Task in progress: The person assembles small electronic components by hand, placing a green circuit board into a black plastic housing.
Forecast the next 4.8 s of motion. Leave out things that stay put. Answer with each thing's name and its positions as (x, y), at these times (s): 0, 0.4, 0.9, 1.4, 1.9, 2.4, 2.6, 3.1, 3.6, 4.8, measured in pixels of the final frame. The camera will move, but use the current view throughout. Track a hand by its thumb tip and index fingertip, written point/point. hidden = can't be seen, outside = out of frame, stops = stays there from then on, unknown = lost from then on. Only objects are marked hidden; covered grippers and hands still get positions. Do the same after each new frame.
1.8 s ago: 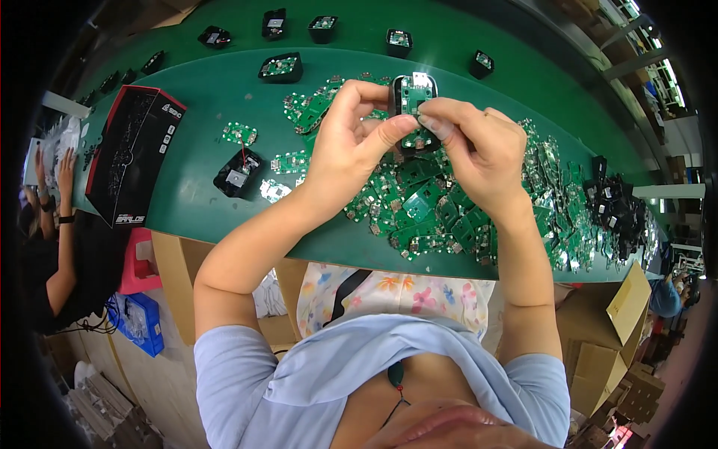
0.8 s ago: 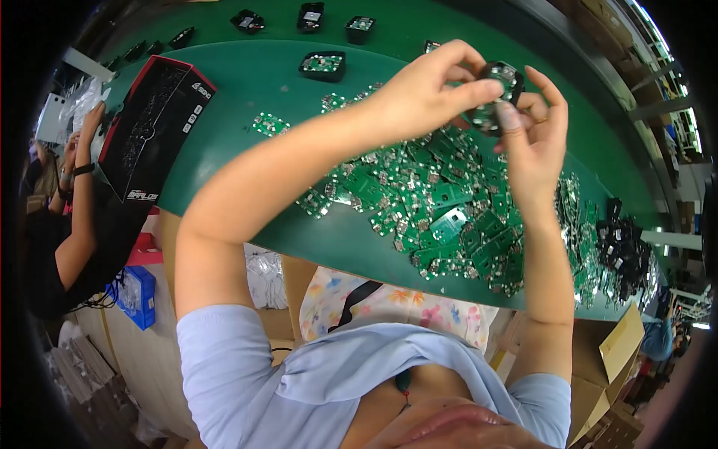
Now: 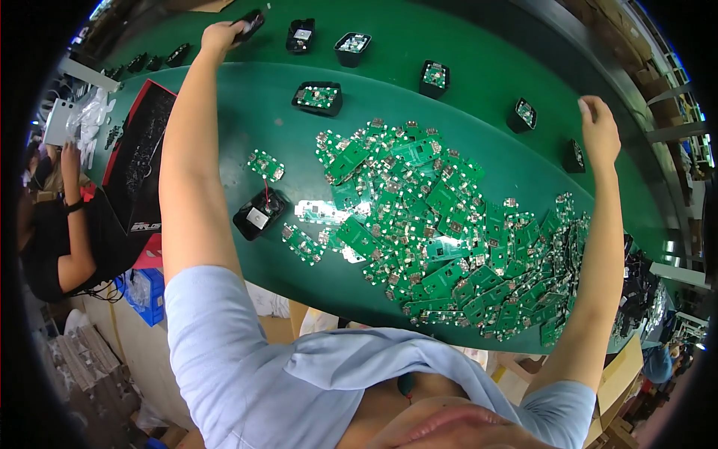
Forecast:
black plastic housing with red wire: (248, 25) (310, 18) outside (533, 104) (448, 176) (482, 223) (494, 232) (476, 221) (489, 239) (483, 248)
black plastic housing with red wire: (300, 36) (313, 33) outside (597, 145) (592, 159) stops
green circuit board: hidden hidden hidden hidden hidden hidden hidden hidden (547, 227) (496, 220)
left hand: (252, 21)/(251, 21) (311, 14)/(305, 20) outside (520, 80)/(520, 89) (484, 186)/(483, 177) (503, 231)/(504, 222) (507, 238)/(506, 228) (480, 213)/(483, 202) (485, 211)/(485, 193) (502, 232)/(495, 205)
right hand: (586, 104)/(587, 104) (567, 110)/(566, 107) (516, 73)/(509, 70) (604, 147)/(597, 142) (618, 181)/(620, 194) (577, 255)/(584, 238) (573, 247)/(582, 244) (598, 249)/(610, 242) (552, 243)/(553, 217) (508, 235)/(525, 217)

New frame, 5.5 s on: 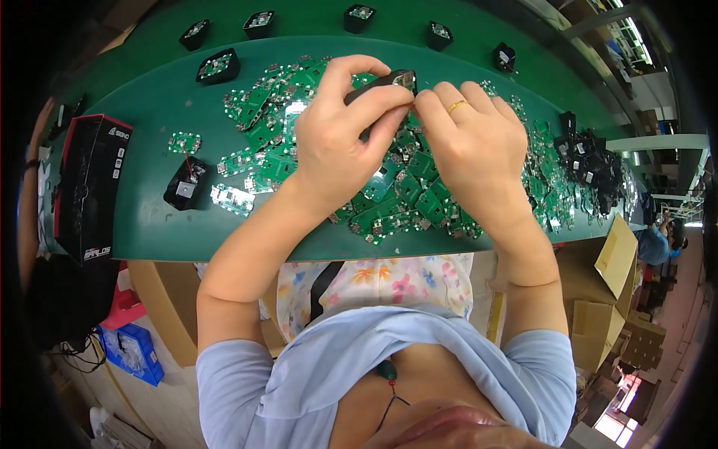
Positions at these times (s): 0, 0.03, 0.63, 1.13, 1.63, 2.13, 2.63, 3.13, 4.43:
black plastic housing with red wire: (379, 94) (379, 94) (371, 108) (372, 103) (371, 107) (386, 99) (402, 101) (416, 94) hidden
black plastic housing with red wire: (505, 57) (505, 57) (505, 57) (505, 57) (505, 57) (505, 57) (505, 57) (505, 57) (476, 58)
green circuit board: (405, 92) (405, 92) (407, 101) (402, 94) (400, 93) (419, 91) (400, 123) (415, 91) hidden
left hand: (399, 102)/(409, 92) (398, 102)/(408, 91) (408, 104)/(404, 88) (398, 98)/(386, 78) (396, 99)/(392, 76) (398, 85)/(399, 59) (401, 101)/(399, 85) (415, 102)/(397, 78) (485, 48)/(475, 33)
right hand: (436, 115)/(437, 110) (436, 116)/(436, 110) (425, 107)/(429, 104) (424, 119)/(426, 105) (420, 121)/(418, 113) (430, 105)/(451, 74) (416, 133)/(415, 125) (426, 105)/(425, 99) (511, 52)/(511, 52)

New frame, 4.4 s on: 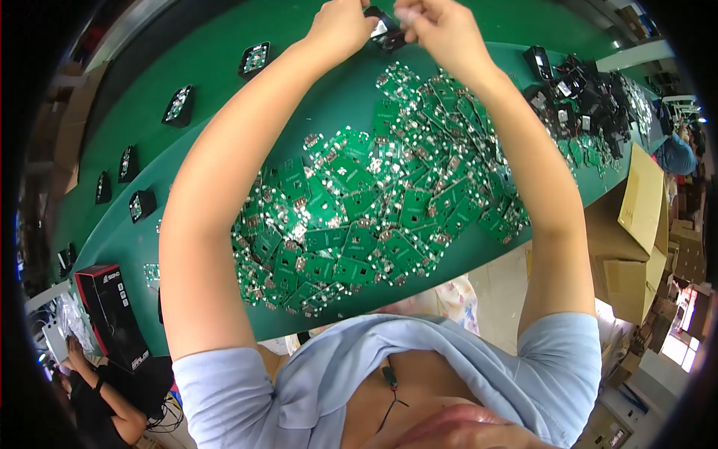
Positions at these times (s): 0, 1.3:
black plastic housing with red wire: (384, 29) (363, 218)
left hand: (378, 17)/(360, 5) (348, 210)/(341, 178)
right hand: (403, 10)/(404, 9) (411, 164)/(413, 147)

